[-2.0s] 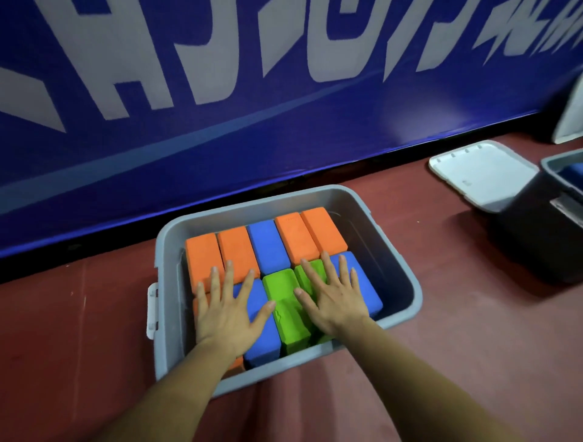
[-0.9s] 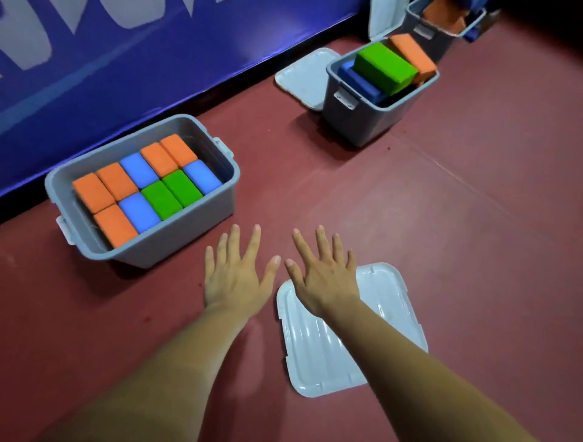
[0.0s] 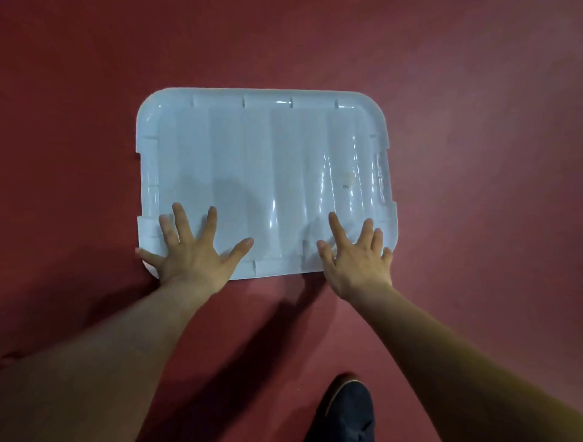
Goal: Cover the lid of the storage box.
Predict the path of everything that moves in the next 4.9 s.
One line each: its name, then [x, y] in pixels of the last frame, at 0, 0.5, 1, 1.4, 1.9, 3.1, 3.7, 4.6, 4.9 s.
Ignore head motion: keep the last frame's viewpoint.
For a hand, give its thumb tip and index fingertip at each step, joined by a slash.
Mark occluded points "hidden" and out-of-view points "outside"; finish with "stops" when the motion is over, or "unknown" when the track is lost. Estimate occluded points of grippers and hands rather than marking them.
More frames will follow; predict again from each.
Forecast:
white plastic box lid: [266, 182] [266, 182] [268, 181] [269, 180] [266, 182] hidden hidden outside outside
left hand: [251, 237]/[212, 206] [271, 245]/[225, 205] [270, 259]/[236, 231] [259, 280]/[236, 276] [252, 271]/[228, 275] unknown
right hand: [323, 240]/[335, 211] [341, 233]/[364, 212] [288, 267]/[300, 255] [279, 277]/[291, 272] [276, 270]/[288, 271] unknown

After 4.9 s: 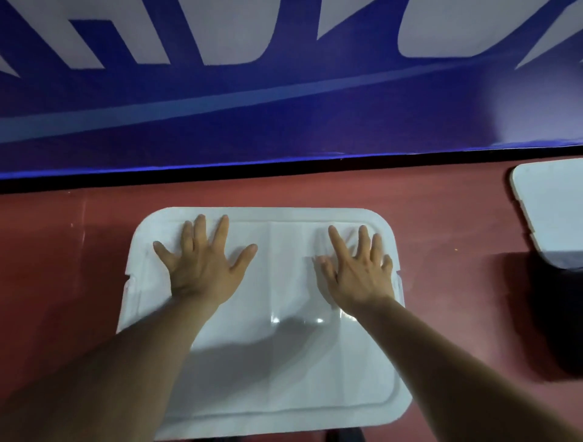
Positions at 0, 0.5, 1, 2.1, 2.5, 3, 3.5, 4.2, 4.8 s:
white plastic box lid: [266, 314] [272, 317] [268, 318] [265, 319] [266, 319] [272, 320] [262, 320] [273, 325] [273, 320]
left hand: [250, 244]/[222, 215] [241, 309]/[201, 275] [221, 322]/[174, 280] [305, 304]/[275, 260] [369, 307]/[349, 263] [368, 305]/[349, 262] [365, 306]/[348, 264] [126, 309]/[93, 292] [134, 313]/[120, 307]
right hand: [323, 255]/[335, 225] [356, 302]/[375, 278] [354, 301]/[370, 276] [369, 307]/[387, 276] [396, 301]/[420, 288] [389, 303]/[407, 286] [389, 308]/[407, 283] [145, 329]/[148, 295] [153, 328]/[169, 290]

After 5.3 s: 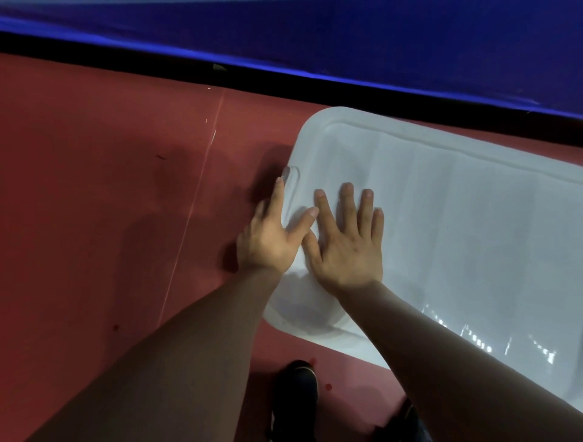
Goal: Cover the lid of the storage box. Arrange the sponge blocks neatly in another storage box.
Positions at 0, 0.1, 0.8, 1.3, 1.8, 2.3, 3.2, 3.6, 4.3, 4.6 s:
white plastic box lid: [460, 257] [463, 257] [577, 245] stops
left hand: [315, 211]/[279, 175] [321, 216]/[285, 178] [506, 237]/[479, 178] outside outside outside outside outside outside outside
right hand: [310, 228]/[326, 192] [311, 228]/[326, 191] [500, 251]/[525, 212] outside outside outside outside outside outside outside

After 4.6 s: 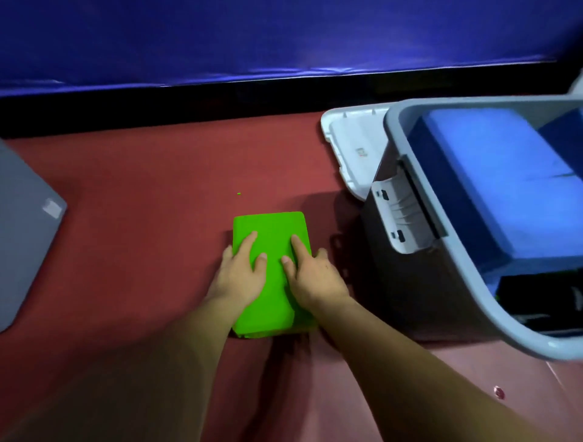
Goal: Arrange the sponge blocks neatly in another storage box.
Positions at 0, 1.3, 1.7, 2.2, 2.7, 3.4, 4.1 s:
green sponge block: [272, 272] [280, 302] stops
blue sponge block: [506, 187] [506, 187] [505, 188] [478, 49] [283, 186] [269, 259] [272, 248]
left hand: [263, 256]/[253, 231] [520, 168]/[486, 138] [506, 158]/[476, 135] [473, 30]/outside [274, 170]/[261, 137] [267, 188]/[258, 169] [481, 127]/[452, 107]
right hand: [282, 256]/[293, 234] outside [559, 156]/[561, 137] [539, 2]/outside [303, 142]/[327, 115] [290, 180]/[302, 170] [497, 133]/[498, 126]

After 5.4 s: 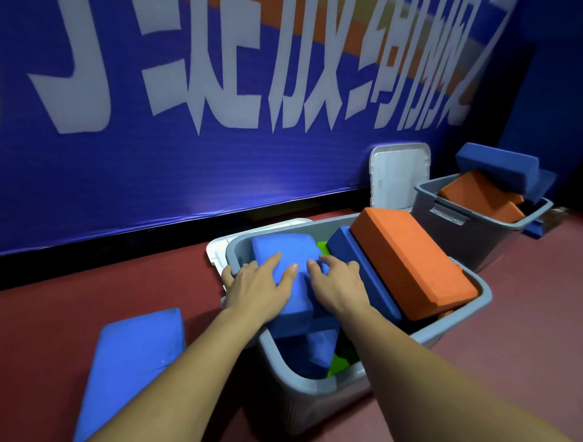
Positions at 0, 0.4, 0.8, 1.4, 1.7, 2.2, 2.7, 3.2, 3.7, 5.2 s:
blue sponge block: [296, 281] [241, 233] [144, 242] [116, 354] [200, 323] stops
orange sponge block: [412, 262] [412, 262] [412, 262] [412, 262] [412, 262] [412, 262] [395, 255] [395, 253] [340, 230] [128, 314]
left hand: [293, 264]/[279, 251] [234, 243]/[224, 217] [151, 224]/[132, 196] [124, 334]/[112, 311] [116, 306]/[108, 282] [242, 253]/[235, 237] [408, 267]/[383, 247] [426, 266]/[402, 241] [340, 233]/[326, 206] [197, 260]/[189, 243]
right hand: [311, 259]/[320, 255] [269, 204]/[285, 185] [181, 227]/[205, 204] [136, 325]/[157, 297] [154, 287]/[174, 272] [273, 246]/[287, 239] [424, 245]/[434, 232] [440, 256]/[443, 251] [363, 227]/[385, 216] [229, 244]/[244, 231]

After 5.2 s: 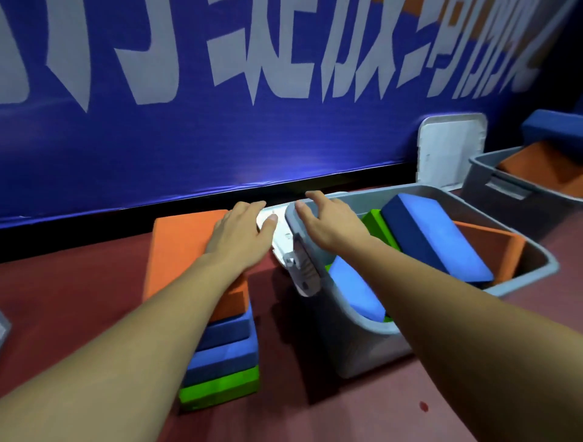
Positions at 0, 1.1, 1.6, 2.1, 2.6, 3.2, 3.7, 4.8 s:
blue sponge block: [435, 239] [435, 239] [434, 238] [430, 231] [429, 232] [426, 234] [420, 228] [189, 185]
green sponge block: [380, 230] [380, 230] [380, 230] [405, 270] [406, 272] [409, 279] [415, 283] [206, 264]
left hand: [273, 215]/[262, 201] [386, 219]/[366, 210] [429, 228]/[399, 213] [419, 214]/[391, 203] [419, 218]/[396, 205] [406, 213]/[386, 204] [395, 199]/[373, 198] [145, 139]/[141, 135]
right hand: [299, 202]/[309, 193] [424, 196]/[418, 197] [462, 223]/[461, 226] [448, 215]/[449, 216] [449, 221]/[455, 224] [445, 220]/[446, 235] [442, 207]/[426, 221] [212, 134]/[220, 170]

